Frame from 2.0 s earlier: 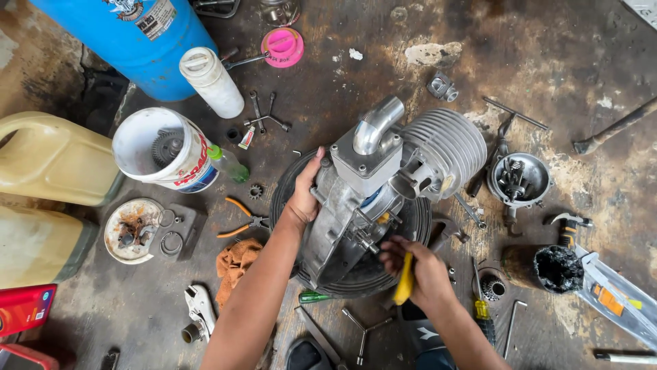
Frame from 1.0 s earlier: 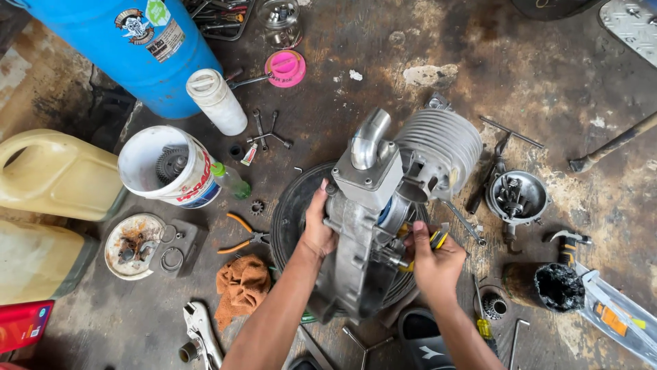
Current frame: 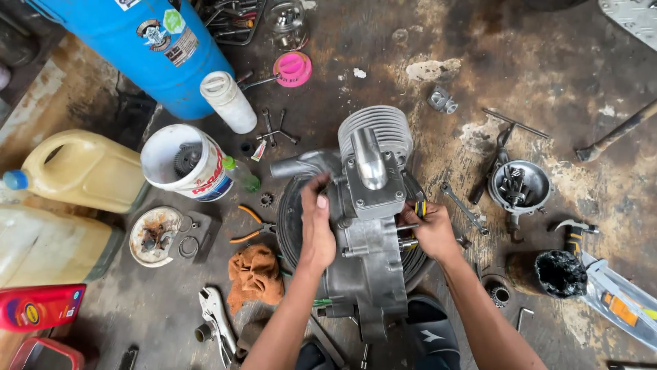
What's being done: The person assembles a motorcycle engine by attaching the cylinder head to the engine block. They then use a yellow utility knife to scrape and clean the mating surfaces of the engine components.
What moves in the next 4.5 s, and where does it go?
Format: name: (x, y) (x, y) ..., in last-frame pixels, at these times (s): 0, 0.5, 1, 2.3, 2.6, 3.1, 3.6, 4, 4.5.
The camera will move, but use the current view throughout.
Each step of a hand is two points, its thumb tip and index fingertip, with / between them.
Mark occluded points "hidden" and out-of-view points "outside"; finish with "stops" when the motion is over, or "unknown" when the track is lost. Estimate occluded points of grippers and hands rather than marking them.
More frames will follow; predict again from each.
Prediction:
yellow utility knife: (420, 207) (420, 210) (450, 237) (459, 266) (465, 257) (459, 251) stops
left hand: (322, 197)/(328, 173) (380, 220)/(355, 158) (383, 221)/(354, 155) (385, 221)/(359, 153) stops
right hand: (403, 209)/(399, 217) (400, 208)/(400, 221) (458, 223)/(461, 208) (426, 254)/(446, 206) (434, 231)/(446, 210) (418, 225)/(426, 210) stops

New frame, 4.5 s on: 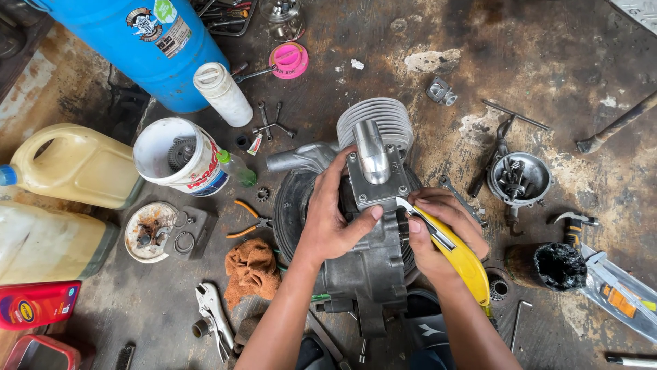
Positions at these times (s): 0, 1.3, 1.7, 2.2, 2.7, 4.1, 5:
yellow utility knife: (453, 248) (444, 248) stops
right hand: (410, 216)/(417, 203) (402, 216)/(410, 205) (393, 217)/(403, 205) (406, 218)/(413, 205) (400, 217)/(408, 205) (400, 219)/(408, 205) (404, 225)/(409, 208)

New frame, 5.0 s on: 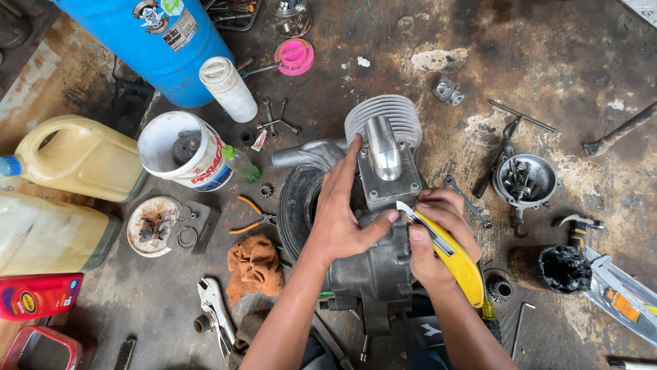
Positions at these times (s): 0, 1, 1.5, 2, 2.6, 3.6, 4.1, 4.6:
yellow utility knife: (449, 250) (463, 243) (461, 241) (460, 241) (461, 242) (454, 246) (445, 243) (439, 243)
left hand: (395, 220)/(358, 138) (382, 203)/(354, 147) (384, 195)/(360, 162) (376, 193)/(382, 191) (275, 172)/(245, 132) (381, 187)/(378, 193) (374, 186)/(381, 185) (374, 187)/(381, 183)
right hand: (411, 222)/(417, 205) (446, 214)/(450, 199) (442, 212)/(447, 198) (440, 213)/(445, 198) (442, 213)/(445, 199) (429, 217)/(431, 206) (416, 212)/(420, 202) (406, 210)/(411, 201)

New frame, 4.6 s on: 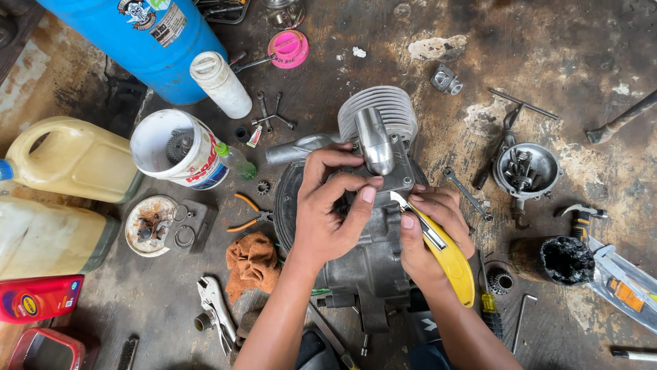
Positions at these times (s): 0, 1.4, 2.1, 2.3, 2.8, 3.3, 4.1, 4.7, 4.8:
yellow utility knife: (440, 244) (427, 245) (428, 246) (428, 246) (433, 246) (429, 245) (440, 246) (454, 246) (453, 245)
left hand: (371, 187)/(378, 183) (365, 187)/(381, 181) (364, 187)/(382, 181) (365, 186)/(383, 180) (362, 186)/(382, 178) (362, 186)/(384, 175) (380, 212)/(391, 173) (266, 154)/(269, 135) (285, 172)/(245, 126)
right hand: (405, 210)/(411, 200) (388, 215)/(398, 200) (390, 214)/(399, 200) (389, 214)/(397, 199) (399, 215)/(404, 200) (390, 213)/(398, 198) (401, 221)/(407, 204) (434, 218)/(433, 201) (431, 219)/(432, 201)

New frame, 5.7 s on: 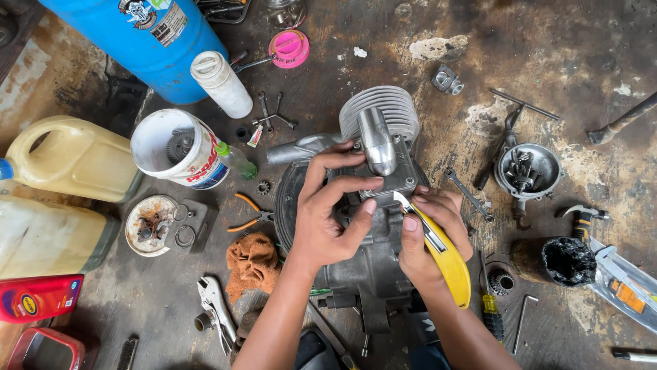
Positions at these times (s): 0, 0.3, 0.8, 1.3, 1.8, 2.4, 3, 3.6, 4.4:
yellow utility knife: (440, 245) (441, 244) (454, 247) (444, 247) (440, 247) (463, 250) (463, 245) stops
left hand: (372, 201)/(380, 183) (377, 201)/(379, 183) (382, 193)/(381, 183) (377, 196)/(381, 181) (377, 195)/(381, 180) (396, 198)/(385, 183) (386, 190)/(388, 183) (395, 192)/(389, 182) (284, 167)/(300, 169)
right hand: (409, 212)/(415, 200) (410, 213)/(415, 202) (439, 218)/(439, 205) (416, 212)/(420, 199) (410, 211)/(416, 201) (441, 219)/(434, 202) stops

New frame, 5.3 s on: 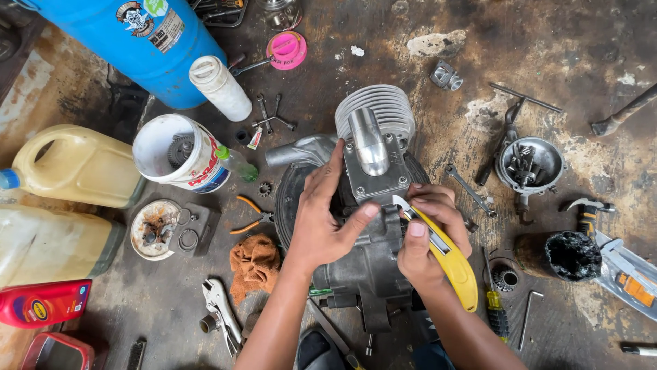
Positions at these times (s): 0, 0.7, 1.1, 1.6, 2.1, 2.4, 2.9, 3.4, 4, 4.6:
yellow utility knife: (446, 251) (445, 257) (451, 257) (459, 260) (469, 258) (462, 255) (474, 251) (463, 251) (457, 254) (438, 257)
right hand: (414, 218)/(415, 202) (400, 214)/(406, 202) (411, 212)/(414, 202) (408, 212)/(421, 202) (418, 209)/(428, 200) (409, 209)/(420, 198) (437, 209)/(435, 199) (425, 208)/(426, 197) (418, 208)/(419, 199) (394, 213)/(400, 201)

